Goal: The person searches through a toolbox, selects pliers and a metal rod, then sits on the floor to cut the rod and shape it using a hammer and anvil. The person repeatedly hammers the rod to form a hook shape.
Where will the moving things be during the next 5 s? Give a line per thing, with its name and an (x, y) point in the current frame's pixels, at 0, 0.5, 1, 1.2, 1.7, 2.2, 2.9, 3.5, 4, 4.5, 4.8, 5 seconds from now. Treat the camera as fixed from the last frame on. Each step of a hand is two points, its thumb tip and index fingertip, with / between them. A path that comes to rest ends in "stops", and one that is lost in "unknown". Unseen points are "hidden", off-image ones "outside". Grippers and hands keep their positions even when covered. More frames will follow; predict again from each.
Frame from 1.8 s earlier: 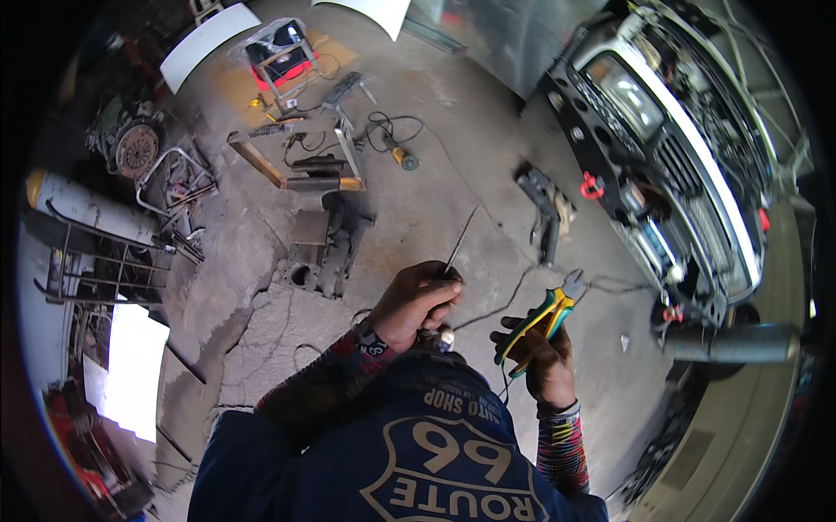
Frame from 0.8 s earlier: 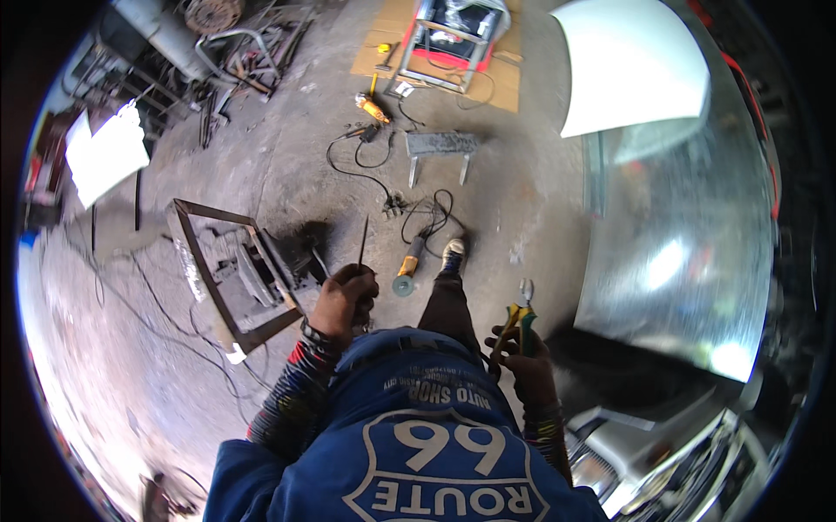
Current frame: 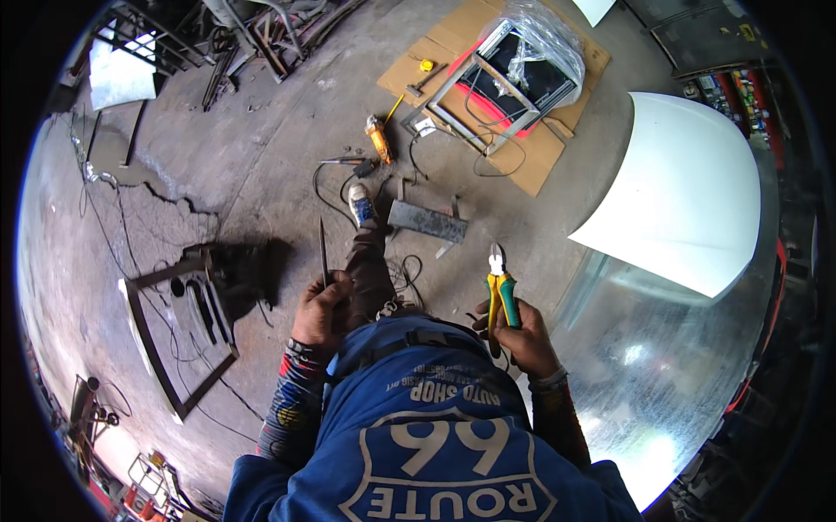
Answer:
green and yellow cutting pliers: (500, 290) (455, 114) (413, 98) (404, 114) (414, 136) (431, 153) (418, 147) (421, 151) (419, 158) (419, 151) (425, 147) (426, 145)
thin pointed metal file: (324, 258) (367, 67) (363, 85) (361, 107) (367, 130) (385, 148) (380, 141) (383, 136) (379, 135) (385, 133) (398, 140) (407, 138)
tiny metal wire piece: hidden hidden (386, 84) (379, 105) (388, 131) (407, 154) (399, 147) hidden hidden hidden hidden hidden
left hand: (345, 282)/(348, 282) (393, 78)/(395, 81) (383, 86)/(384, 87) (375, 106)/(378, 106) (386, 133)/(389, 132) (405, 154)/(408, 153) (399, 146)/(401, 145) (403, 142)/(406, 140) (400, 144)/(403, 141) (399, 144)/(400, 139) (393, 160)/(392, 145) (401, 166)/(400, 145)
right hand: (495, 329)/(485, 311) (465, 138)/(453, 128) (431, 101)/(420, 93) (420, 115)/(411, 109) (431, 146)/(425, 135) (447, 159)/(447, 152) (426, 154)/(423, 135) (418, 161)/(425, 149) (417, 166)/(423, 159) (418, 154)/(412, 151) (422, 138)/(418, 151) (422, 133)/(420, 147)

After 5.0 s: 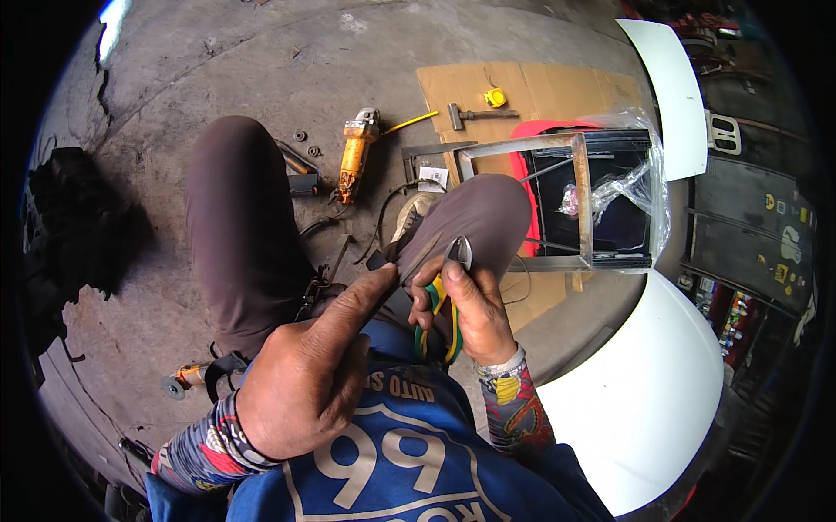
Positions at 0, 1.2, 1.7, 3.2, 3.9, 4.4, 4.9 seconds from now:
green and yellow cutting pliers: (443, 294) (461, 298) (458, 300) (443, 301) stops
thin pointed metal file: (411, 268) (467, 277) (462, 282) (437, 286) (443, 275) (434, 283) (447, 273)
left hand: (346, 346)/(380, 275) (400, 356)/(440, 281) (399, 333)/(440, 284) (391, 321)/(428, 285) (393, 316)/(430, 272) (402, 305)/(432, 274) (405, 321)/(433, 271)
right hand: (455, 264)/(420, 279) (477, 272)/(452, 278) (477, 273)/(455, 266) (450, 280)/(438, 283) (449, 274)/(438, 286) (452, 273)/(441, 288) (461, 267)/(442, 282)

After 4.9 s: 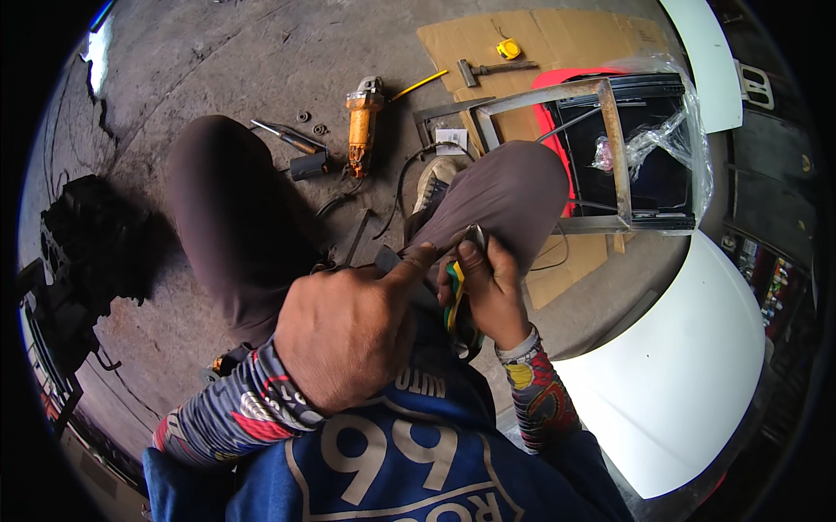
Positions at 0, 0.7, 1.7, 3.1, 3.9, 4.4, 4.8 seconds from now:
green and yellow cutting pliers: (456, 277) (463, 279) (443, 356) (516, 117) (451, 183) stops
thin pointed metal file: (441, 252) (390, 222) (381, 257) (119, 262) (165, 146) outside (339, 68)
tiny metal wire piece: hidden hidden hidden (174, 264) (305, 53) outside outside
left hand: (396, 311)/(425, 250) (353, 282)/(369, 265) (410, 286)/(425, 280) (162, 277)/(175, 274) (210, 152)/(218, 163) outside/(392, 3) (348, 89)/(355, 94)
right hand: (466, 241)/(450, 258) (477, 227)/(445, 236) (468, 312)/(420, 348) (522, 115)/(523, 109) (482, 41)/(469, 51) outside outside

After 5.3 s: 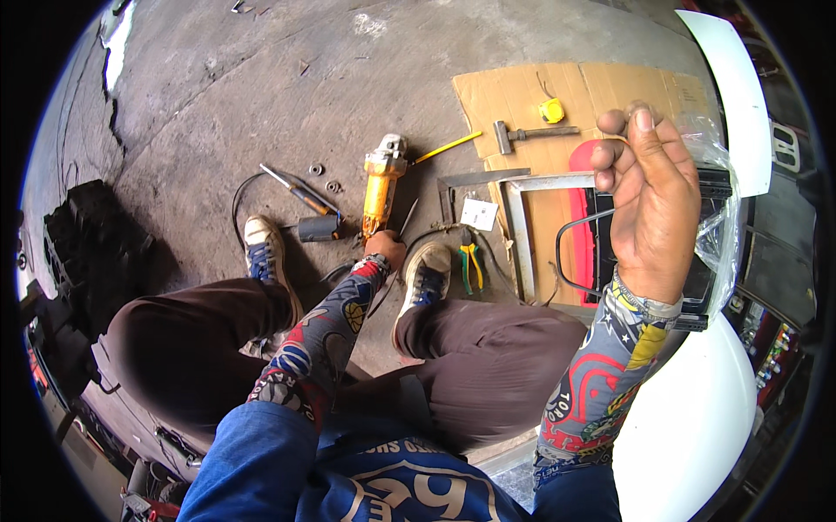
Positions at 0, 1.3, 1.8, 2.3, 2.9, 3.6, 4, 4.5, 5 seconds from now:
thin pointed metal file: (406, 223) (230, 300) (174, 457) hidden (151, 473) (226, 320) (207, 333) stops
small metal hammer: (529, 133) (512, 158) (568, 139) (694, 152) hidden (221, 237) (129, 352) hidden hidden
bent steel vise handle: (103, 386) (103, 386) (103, 386) (103, 386) (103, 386) (103, 386) (103, 386) (100, 401) (95, 409)
left hand: (399, 243)/(398, 242) (258, 309)/(271, 301) (197, 445)/(205, 430) unknown
right hand: (645, 111)/(621, 108) (469, 168)/(472, 165) (621, 139)/(606, 115) (788, 209)/(781, 145) unknown

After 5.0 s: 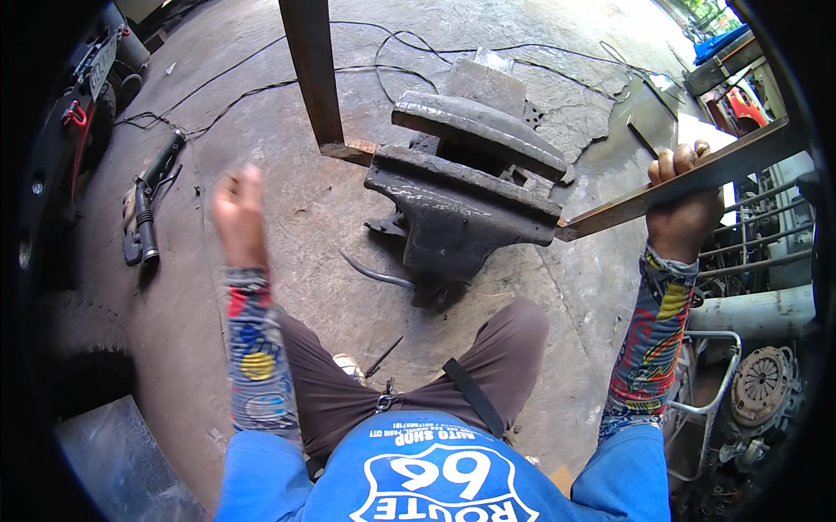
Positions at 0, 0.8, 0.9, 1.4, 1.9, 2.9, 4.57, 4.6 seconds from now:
rusty welded square steel frame: (503, 85) (552, 53) (550, 54) (552, 39) (539, 45) (511, 61) (766, 295) (762, 307)
bent steel vise handle: (370, 273) (469, 306) (472, 310) (460, 276) (423, 274) (471, 319) (428, 297) (428, 297)
left hand: (267, 185)/(274, 196) (443, 297)/(441, 285) (463, 311)/(464, 287) (402, 296)/(386, 250) (398, 290)/(396, 259) (496, 350)/(505, 293) (747, 116)/(675, 48) (744, 168)/(688, 96)
right hand: (711, 151)/(695, 145) (696, 150)/(678, 145) (695, 142)/(676, 141) (693, 131)/(683, 123) (693, 135)/(681, 123) (690, 133)/(674, 123) unknown

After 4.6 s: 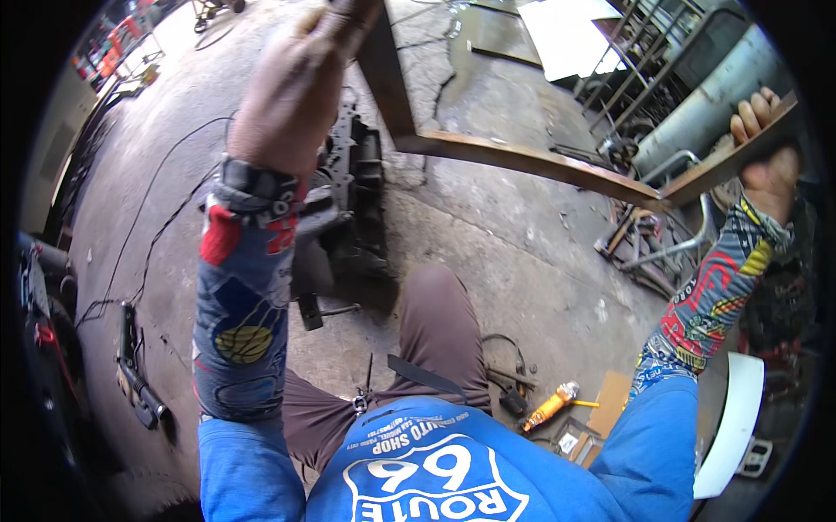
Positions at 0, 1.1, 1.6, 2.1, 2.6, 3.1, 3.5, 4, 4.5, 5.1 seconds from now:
rusty welded square steel frame: (568, 78) (511, 252) (503, 256) (499, 250) stops
bent steel vise handle: (338, 311) (338, 311) (338, 311) (338, 311) (334, 304) (350, 290) (232, 317) (293, 311) (360, 279) (368, 274)
tiny metal wire piece: hidden hidden hidden hidden (438, 172) (284, 162) (270, 168) stops
left hand: (348, 13)/(330, 11) (358, 374)/(353, 376) (345, 385)/(339, 388) (368, 377)/(354, 377) (309, 321)/(344, 309) (366, 320)/(367, 280) (261, 335)/(249, 303) (313, 309)/(310, 287) (378, 291)/(363, 258) (380, 285)/(374, 255)
right hand: (769, 88)/(756, 80) (546, 184)/(551, 183) (522, 195)/(525, 190) (502, 321)/(500, 321) (441, 187)/(442, 177) (290, 159)/(286, 158) (276, 163)/(276, 159) stops

